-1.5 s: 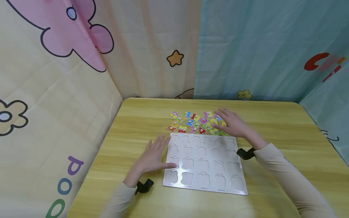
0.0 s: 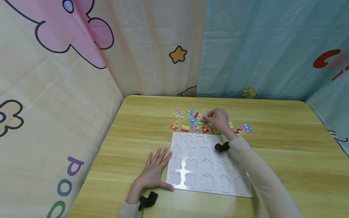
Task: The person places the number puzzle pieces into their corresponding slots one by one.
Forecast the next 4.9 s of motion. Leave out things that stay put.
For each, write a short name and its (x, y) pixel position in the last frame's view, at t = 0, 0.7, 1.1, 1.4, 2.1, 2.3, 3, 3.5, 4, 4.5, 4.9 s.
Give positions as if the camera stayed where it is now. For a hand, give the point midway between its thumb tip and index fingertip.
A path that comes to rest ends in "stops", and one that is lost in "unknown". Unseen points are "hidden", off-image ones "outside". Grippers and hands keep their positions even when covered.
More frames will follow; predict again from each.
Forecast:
pink number 0 piece: (204, 117) (180, 136) (178, 138) stops
orange number 1 piece: (174, 127) (174, 127) (174, 127) (174, 127) (174, 127) (174, 127) (174, 127) (174, 127) (173, 127) (177, 128) (188, 134)
right hand: (205, 118) (180, 137) (177, 138) (176, 139) (176, 139) (176, 139) (188, 129) (176, 128) (171, 128) (177, 129) (187, 135)

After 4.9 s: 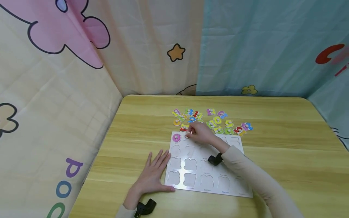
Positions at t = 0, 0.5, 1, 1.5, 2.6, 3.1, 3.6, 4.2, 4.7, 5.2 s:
blue number 2 piece: (192, 120) (192, 120) (192, 120) (192, 120) (192, 120) (191, 120) (191, 120) (199, 135) stops
right hand: (187, 135) (188, 138) (187, 140) (186, 140) (190, 119) (191, 120) (192, 120) (199, 137) (198, 140) (198, 140)

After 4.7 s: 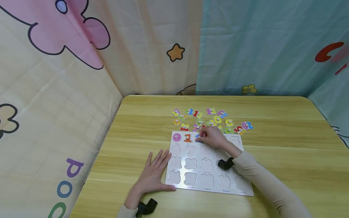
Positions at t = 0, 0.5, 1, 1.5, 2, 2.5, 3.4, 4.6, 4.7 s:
green number 3 piece: (200, 123) (200, 123) (200, 123) (200, 121) (203, 120) (210, 136) (210, 139) stops
right hand: (198, 140) (198, 140) (197, 130) (198, 123) (204, 122) (210, 136) (210, 140) (202, 129) (202, 130)

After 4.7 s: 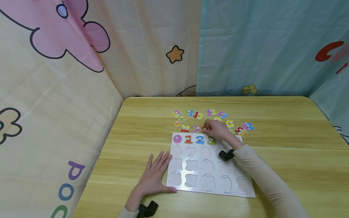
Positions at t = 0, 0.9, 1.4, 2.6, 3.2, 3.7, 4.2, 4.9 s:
red number 4 piece: (206, 128) (217, 130) (222, 140) stops
right hand: (202, 131) (217, 132) (223, 141) (222, 143) (227, 129) (230, 122) (229, 124) (234, 124)

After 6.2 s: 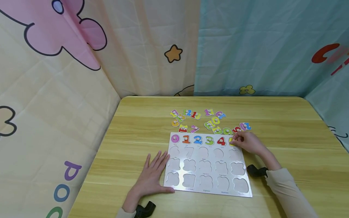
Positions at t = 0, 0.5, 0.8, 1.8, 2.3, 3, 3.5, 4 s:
green number 6 piece: (227, 131) (227, 131) (227, 131) (225, 131) (200, 136) (173, 151) stops
right hand: (232, 143) (232, 143) (231, 139) (226, 132) (199, 139) (173, 153) stops

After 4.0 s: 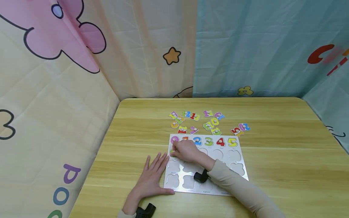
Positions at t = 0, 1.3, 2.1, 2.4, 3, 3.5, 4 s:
pink number 7 piece: (194, 130) (193, 129) (188, 152) stops
right hand: (171, 154) (193, 130) (189, 152) (189, 153) (188, 153) (190, 150) (214, 120)

